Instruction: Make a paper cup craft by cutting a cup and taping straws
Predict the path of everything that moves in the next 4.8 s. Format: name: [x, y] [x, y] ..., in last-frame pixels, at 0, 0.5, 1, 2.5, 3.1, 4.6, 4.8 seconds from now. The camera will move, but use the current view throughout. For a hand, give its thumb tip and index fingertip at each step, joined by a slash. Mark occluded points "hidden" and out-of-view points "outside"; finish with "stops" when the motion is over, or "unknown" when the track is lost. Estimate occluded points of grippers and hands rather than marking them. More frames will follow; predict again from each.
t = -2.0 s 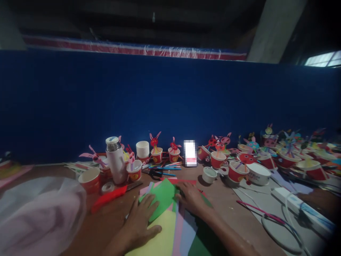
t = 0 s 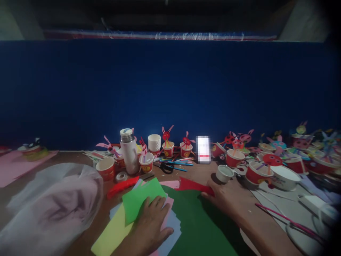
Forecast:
stack of colored paper sheets: [137, 222] [141, 222] [147, 217] [144, 205] [155, 210] stops
paper cup with pink bunny face: [147, 163] [147, 163] [147, 163] [149, 161] [162, 180] [156, 186] [160, 180]
left hand: [171, 232]/[172, 205] [176, 226]/[178, 205] [188, 244]/[188, 225] [161, 200]/[164, 203] [145, 184]/[145, 182] unknown
right hand: [206, 192]/[210, 190] [203, 190]/[206, 194] [179, 185]/[180, 181] [153, 164]/[153, 162] [167, 180]/[170, 180] [163, 190]/[161, 182] [165, 185]/[165, 175]

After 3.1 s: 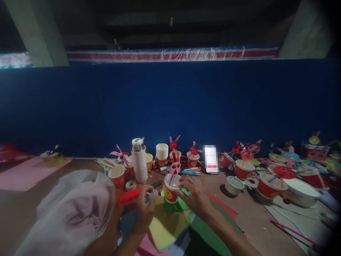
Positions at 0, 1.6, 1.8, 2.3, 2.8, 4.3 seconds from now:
paper cup with pink bunny face: [172, 188] [166, 195] [169, 189] [177, 166] [160, 166] [157, 170]
right hand: [177, 189]/[179, 189] [173, 199]/[171, 190] [175, 194]/[174, 184] [179, 168]/[180, 159] [162, 168]/[163, 159] [158, 172]/[159, 162]

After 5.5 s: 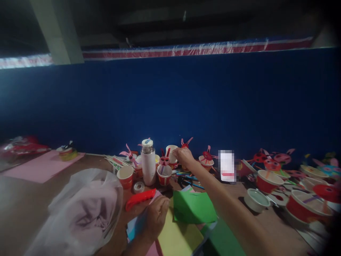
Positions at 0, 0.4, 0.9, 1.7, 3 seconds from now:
stack of colored paper sheets: [175, 229] [175, 229] [175, 229] [175, 229] [176, 239]
red paper cup with yellow logo: hidden [173, 151] [174, 137] [183, 221] [157, 197]
left hand: [167, 201]/[172, 205] [168, 201]/[173, 208] [168, 202]/[172, 208] [189, 239]/[178, 201] [164, 201]/[157, 186]

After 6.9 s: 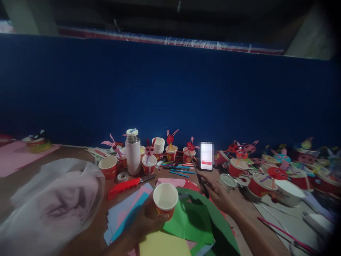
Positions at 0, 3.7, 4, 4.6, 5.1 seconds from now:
black-handled scissors: [202, 185] [179, 220] stops
right hand: [202, 183]/[196, 173] [189, 234]/[186, 231] [189, 233]/[184, 229] [186, 228]/[182, 226] [176, 221]/[174, 224]

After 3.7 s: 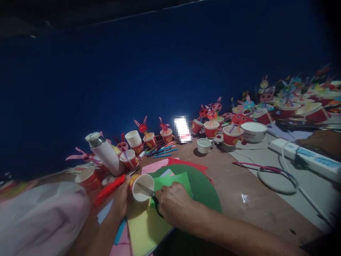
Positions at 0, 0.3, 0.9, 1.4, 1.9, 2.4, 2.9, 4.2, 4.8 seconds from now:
red paper cup with yellow logo: hidden hidden hidden [136, 187] [134, 188] [136, 190] [141, 184] [138, 185] [123, 177]
black-handled scissors: [155, 196] [153, 196] [154, 198] [151, 197] [150, 199] [151, 199] [153, 203] [156, 192] [157, 181]
right hand: [163, 204]/[162, 203] [163, 203]/[160, 202] [162, 200]/[160, 200] [149, 199]/[150, 202] [152, 205]/[147, 198] [148, 203]/[147, 202] [143, 200]/[143, 200] [154, 196]/[150, 192] [166, 187]/[156, 180]

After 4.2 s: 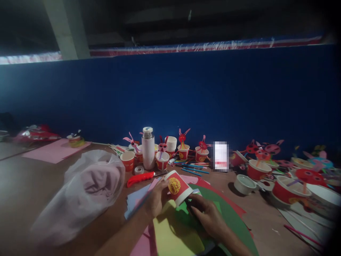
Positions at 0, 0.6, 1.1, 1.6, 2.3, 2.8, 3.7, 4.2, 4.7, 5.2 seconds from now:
red paper cup with yellow logo: [178, 188] [164, 173] [167, 175] [171, 178] [178, 179] [189, 193] [172, 180] [174, 183] stops
black-handled scissors: [192, 203] [193, 193] [206, 182] [204, 188] [212, 180] [205, 185] [200, 195] [196, 201] [198, 201] [193, 200]
left hand: [170, 181]/[174, 177] [157, 171]/[161, 169] unknown
right hand: [190, 207]/[185, 201] [203, 205]/[192, 192] [212, 192]/[205, 182] [217, 197]/[209, 192] [213, 185]/[208, 178] [204, 192]/[201, 180] [203, 200]/[194, 190] [202, 210]/[192, 200] [204, 211]/[193, 201] [200, 210]/[191, 205]

